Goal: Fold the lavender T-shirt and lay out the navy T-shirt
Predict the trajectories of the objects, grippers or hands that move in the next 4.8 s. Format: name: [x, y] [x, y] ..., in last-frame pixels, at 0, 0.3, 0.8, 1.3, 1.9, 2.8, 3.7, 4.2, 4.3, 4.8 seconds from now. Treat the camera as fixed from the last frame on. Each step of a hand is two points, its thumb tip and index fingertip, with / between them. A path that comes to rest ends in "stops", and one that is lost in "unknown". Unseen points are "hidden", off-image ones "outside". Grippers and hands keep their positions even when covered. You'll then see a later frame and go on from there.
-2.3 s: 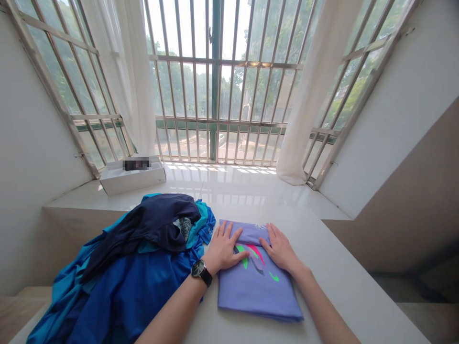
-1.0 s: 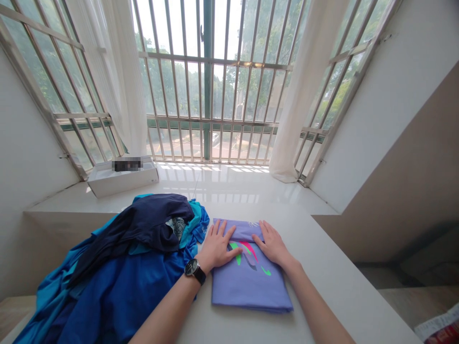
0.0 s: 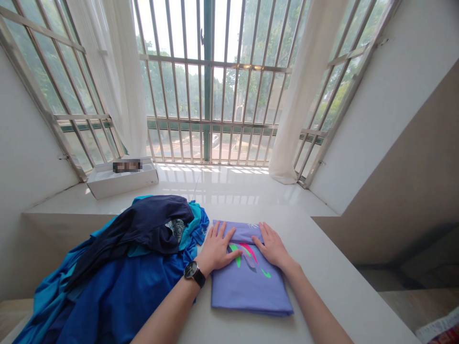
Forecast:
lavender T-shirt: [248, 268] [248, 268] [248, 268] [248, 268] [248, 268] [248, 266] [247, 263] [245, 258] stops

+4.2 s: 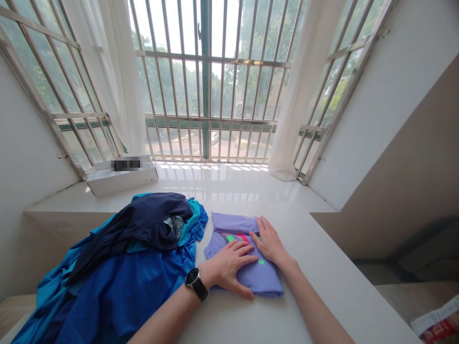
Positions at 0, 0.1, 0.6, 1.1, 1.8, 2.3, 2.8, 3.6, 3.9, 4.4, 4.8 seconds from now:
lavender T-shirt: [242, 254] [242, 254] [243, 254] [243, 251] [240, 240] stops
left hand: [255, 303]/[261, 259] [256, 303]/[261, 260] [254, 298]/[257, 267] [251, 285]/[248, 275] [246, 262]/[244, 262] [251, 275]/[250, 256] [220, 260]/[225, 256] [219, 239]/[213, 252] [218, 240]/[213, 250] [223, 243]/[213, 251] [223, 245]/[211, 251]
right hand: [252, 233]/[256, 219] [251, 233]/[256, 219] [253, 232]/[257, 219] [254, 231]/[255, 218] [260, 275]/[249, 253] [260, 257]/[259, 258] [260, 255]/[256, 254] [261, 244]/[263, 250] [261, 243]/[266, 251] [263, 245]/[266, 249] [263, 244]/[269, 250]

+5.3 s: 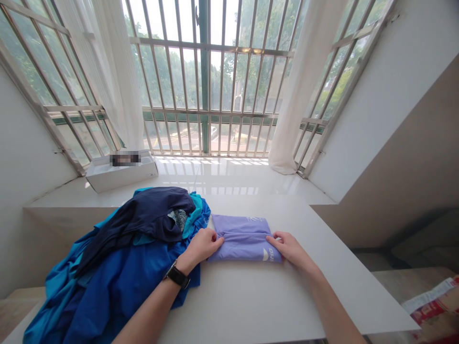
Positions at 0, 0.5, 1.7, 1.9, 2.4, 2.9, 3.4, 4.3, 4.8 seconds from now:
left hand: [223, 238]/[212, 247] [222, 235]/[215, 236] [224, 243]/[217, 250] [224, 244]/[219, 249] [222, 241]/[216, 244] [226, 237]/[222, 241] stops
right hand: [266, 238]/[273, 245] [265, 238]/[274, 247] [261, 241]/[262, 240] [261, 242]/[262, 240] [261, 241]/[262, 239] [261, 241]/[262, 239] [263, 238]/[264, 237] [268, 236]/[268, 239] [267, 234]/[271, 240]

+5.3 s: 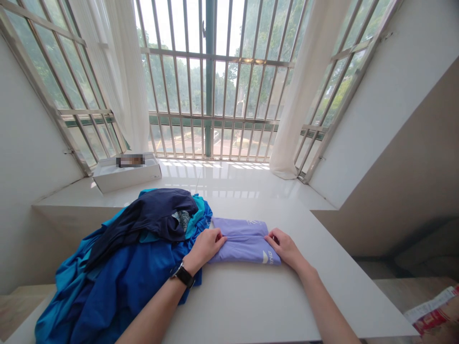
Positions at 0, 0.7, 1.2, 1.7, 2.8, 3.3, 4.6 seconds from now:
lavender T-shirt: [242, 241] [238, 240] [250, 238] [256, 239] stops
left hand: [225, 238]/[221, 243] [226, 237]/[221, 242] [232, 250]/[230, 241] [223, 254]/[229, 244] [224, 253]/[223, 252] [229, 249]/[224, 253] [230, 246]/[225, 252]
right hand: [266, 237]/[270, 242] [250, 246]/[248, 229] [261, 244]/[259, 228] [237, 234]/[240, 221] [238, 235]/[242, 222] [243, 233]/[242, 234] [245, 230]/[243, 232]

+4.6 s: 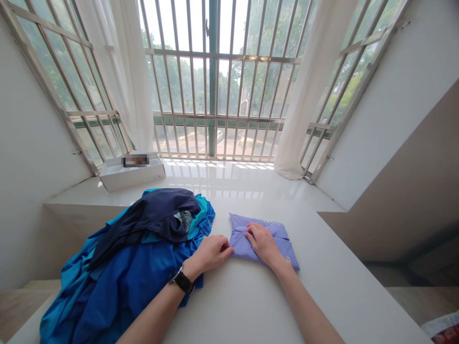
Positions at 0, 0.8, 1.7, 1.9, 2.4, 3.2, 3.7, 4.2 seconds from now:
left hand: [233, 249]/[227, 254] [232, 248]/[226, 253] [240, 239]/[233, 238] [239, 239]/[234, 239] [239, 238]/[236, 237] [236, 235]/[234, 232] [252, 252]/[255, 235] [254, 251]/[252, 240]
right hand: [248, 232]/[246, 234] [249, 235]/[248, 236] [249, 241]/[246, 236] [249, 242]/[246, 236] [250, 241]/[251, 240] [256, 235]/[255, 232] stops

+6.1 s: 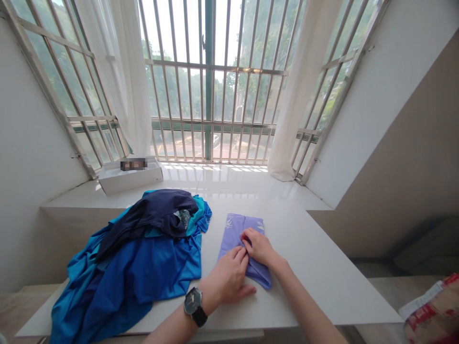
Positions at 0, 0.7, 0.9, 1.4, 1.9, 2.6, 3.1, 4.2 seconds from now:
lavender T-shirt: [244, 250] [237, 300] [239, 299] [243, 306] [248, 283] [255, 269] [249, 262] [248, 240]
left hand: [258, 291]/[250, 259] [238, 335]/[246, 323] [235, 335]/[244, 329] [226, 312]/[241, 305] [240, 240]/[238, 240] [246, 240]/[245, 230] [265, 283]/[254, 245] [256, 252]/[248, 226]
right hand: [246, 241]/[243, 242] [257, 283]/[249, 283] [264, 303]/[246, 294] outside/[247, 295] [269, 304]/[260, 293] [278, 268]/[277, 257] [251, 258]/[253, 240] [247, 231]/[254, 219]

